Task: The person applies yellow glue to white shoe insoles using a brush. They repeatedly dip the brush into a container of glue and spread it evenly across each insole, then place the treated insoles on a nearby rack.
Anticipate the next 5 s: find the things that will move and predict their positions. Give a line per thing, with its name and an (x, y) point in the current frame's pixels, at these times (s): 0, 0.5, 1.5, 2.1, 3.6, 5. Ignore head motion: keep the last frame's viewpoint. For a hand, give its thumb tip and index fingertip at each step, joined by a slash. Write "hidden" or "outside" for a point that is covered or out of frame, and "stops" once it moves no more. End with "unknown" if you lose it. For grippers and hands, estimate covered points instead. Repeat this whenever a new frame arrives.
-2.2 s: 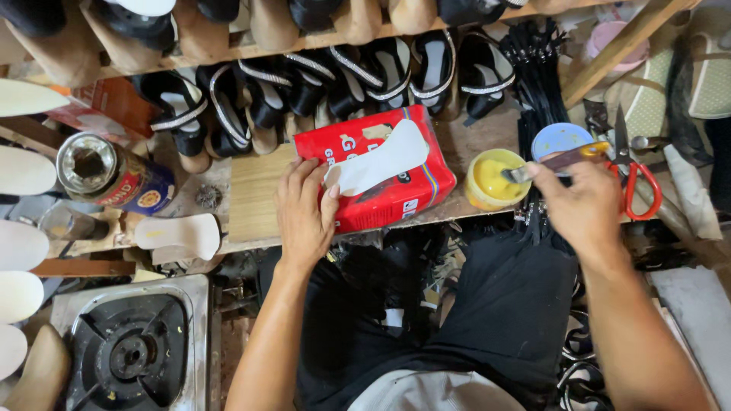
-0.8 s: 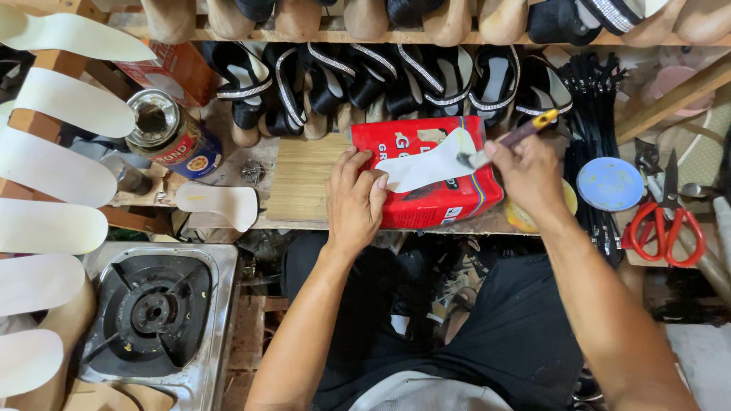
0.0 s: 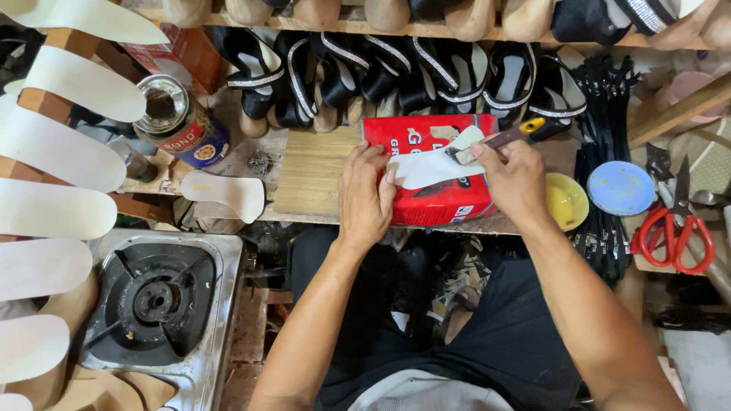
glue brush with brown and yellow handle: (496, 140) (439, 152) (611, 195) (507, 150) (442, 156) (450, 154)
left hand: (393, 174)/(387, 160) (379, 173)/(375, 151) (374, 177)/(373, 154) stops
right hand: (477, 146)/(481, 148) (421, 162)/(421, 164) (584, 198)/(595, 197) (488, 155)/(486, 153) (434, 168)/(431, 164) (434, 161)/(437, 160)

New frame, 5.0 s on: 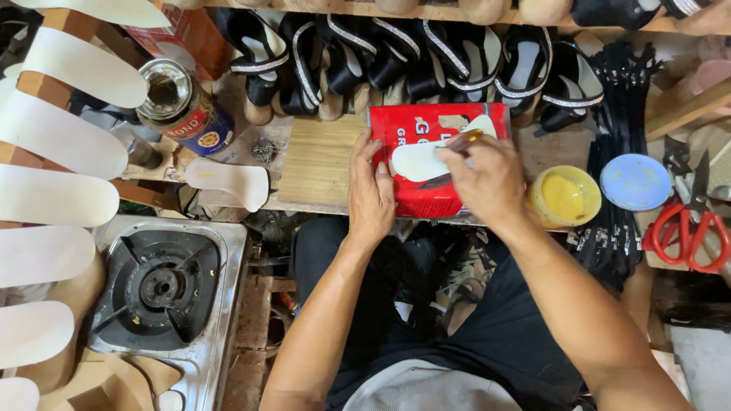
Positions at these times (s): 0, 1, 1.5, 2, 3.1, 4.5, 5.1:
glue brush with brown and yellow handle: (459, 144) (506, 135) (524, 118) (472, 143) (613, 161) (498, 144) (528, 138)
right hand: (442, 151)/(445, 150) (488, 145)/(498, 140) (500, 132)/(507, 131) (460, 156)/(459, 154) (588, 170)/(596, 167) (486, 161)/(494, 157) (512, 148)/(521, 144)

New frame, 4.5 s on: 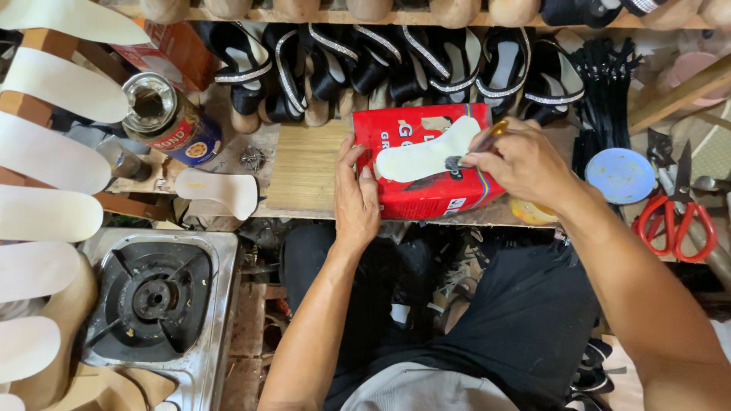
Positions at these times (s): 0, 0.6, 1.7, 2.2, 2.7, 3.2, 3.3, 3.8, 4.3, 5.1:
glue brush with brown and yellow handle: (480, 144) (509, 137) (525, 109) (546, 93) (408, 166) (395, 156) (413, 137) (574, 102) (470, 184) (521, 213)
white shoe insole: (428, 156) (428, 156) (428, 156) (428, 156) (428, 156) (444, 144) (419, 155) (501, 127) (441, 179) outside
left hand: (364, 171)/(360, 146) (364, 171)/(360, 146) (365, 170)/(360, 145) (365, 171)/(361, 145) (366, 170)/(360, 145) (366, 169)/(360, 144) (366, 169)/(359, 144) (392, 166)/(379, 140) (419, 186)/(414, 147) outside
right hand: (469, 161)/(477, 157) (494, 147)/(502, 143) (505, 116)/(507, 113) (516, 104)/(524, 106) (418, 187)/(399, 162) (408, 177)/(382, 153) (419, 161)/(399, 131) (525, 128)/(554, 91) (443, 205)/(453, 173) (487, 224)/(507, 193)

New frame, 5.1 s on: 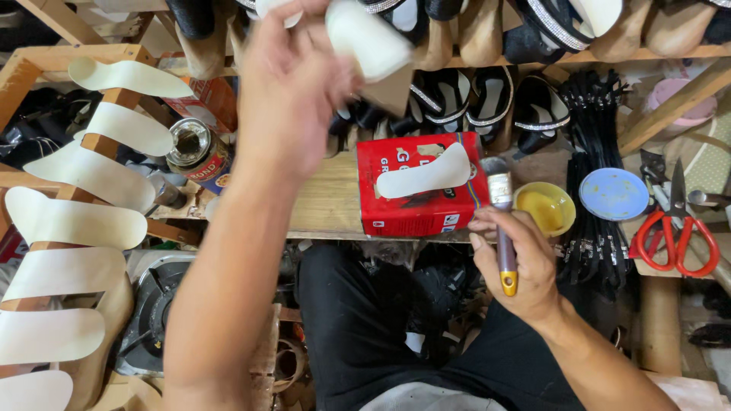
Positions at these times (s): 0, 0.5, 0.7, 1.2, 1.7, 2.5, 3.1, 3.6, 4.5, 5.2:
glue brush with brown and yellow handle: (503, 226) (508, 251) (509, 256) (522, 266) (587, 203) (581, 189) (506, 141) (490, 122) (504, 147) (575, 200)
white shoe insole: (363, 43) (363, 31) (363, 27) (363, 58) stops
right hand: (474, 238)/(486, 208) (483, 265)/(495, 232) (485, 272)/(495, 238) (507, 272)/(514, 246) (573, 203)/(577, 198) (578, 180)/(569, 185) (481, 143)/(488, 142) (472, 134)/(476, 130) (485, 157)/(490, 157) (561, 201)/(572, 198)

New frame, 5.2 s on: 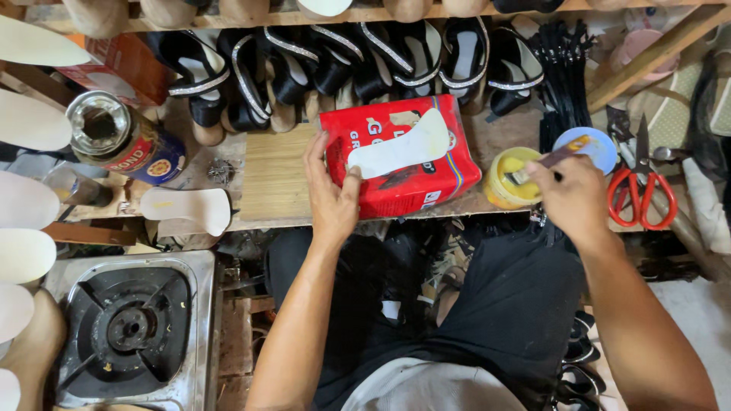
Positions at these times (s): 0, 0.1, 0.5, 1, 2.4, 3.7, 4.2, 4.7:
glue brush with brown and yellow handle: (548, 161) (575, 158) (555, 158) (470, 104) (442, 132) (456, 128) (429, 138) (381, 135)
white shoe insole: (401, 148) (401, 149) (401, 147) (399, 149) (395, 148) (397, 149) (393, 149) (375, 156)
left hand: (353, 169)/(324, 132) (352, 169)/(325, 132) (352, 168)/(325, 131) (351, 167)/(325, 130) (335, 160)/(319, 133) stops
right hand: (535, 163)/(545, 159) (549, 163)/(557, 159) (545, 160)/(539, 158) (447, 105)/(449, 107) (435, 149)/(450, 141) (452, 146)/(471, 135) (415, 147)/(416, 146) (372, 147)/(372, 146)

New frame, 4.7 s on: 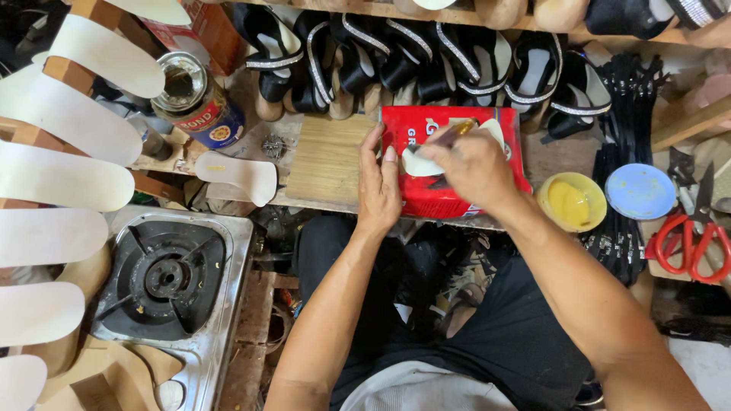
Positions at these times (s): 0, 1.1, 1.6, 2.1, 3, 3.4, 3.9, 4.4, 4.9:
glue brush with brown and yellow handle: (443, 138) (498, 141) (478, 158) (485, 136) (469, 153) (467, 140) (473, 116) (523, 91) (476, 179)
white shoe insole: (432, 158) (452, 155) (449, 156) (452, 154) (447, 156) (443, 154) (451, 153) (481, 88) (455, 166)
left hand: (389, 151)/(379, 125) (392, 149)/(379, 122) (392, 148)/(380, 121) (393, 147)/(378, 120) (395, 144)/(379, 117) (396, 144)/(379, 117) (408, 170)/(394, 111) (407, 165)/(393, 104) (423, 173)/(426, 155)
right hand: (432, 149)/(431, 148) (499, 155)/(490, 132) (500, 175)/(468, 156) (498, 148)/(472, 132) (485, 170)/(456, 150) (482, 158)/(456, 138) (477, 140)/(463, 112) (517, 116)/(512, 80) (492, 199)/(472, 181)

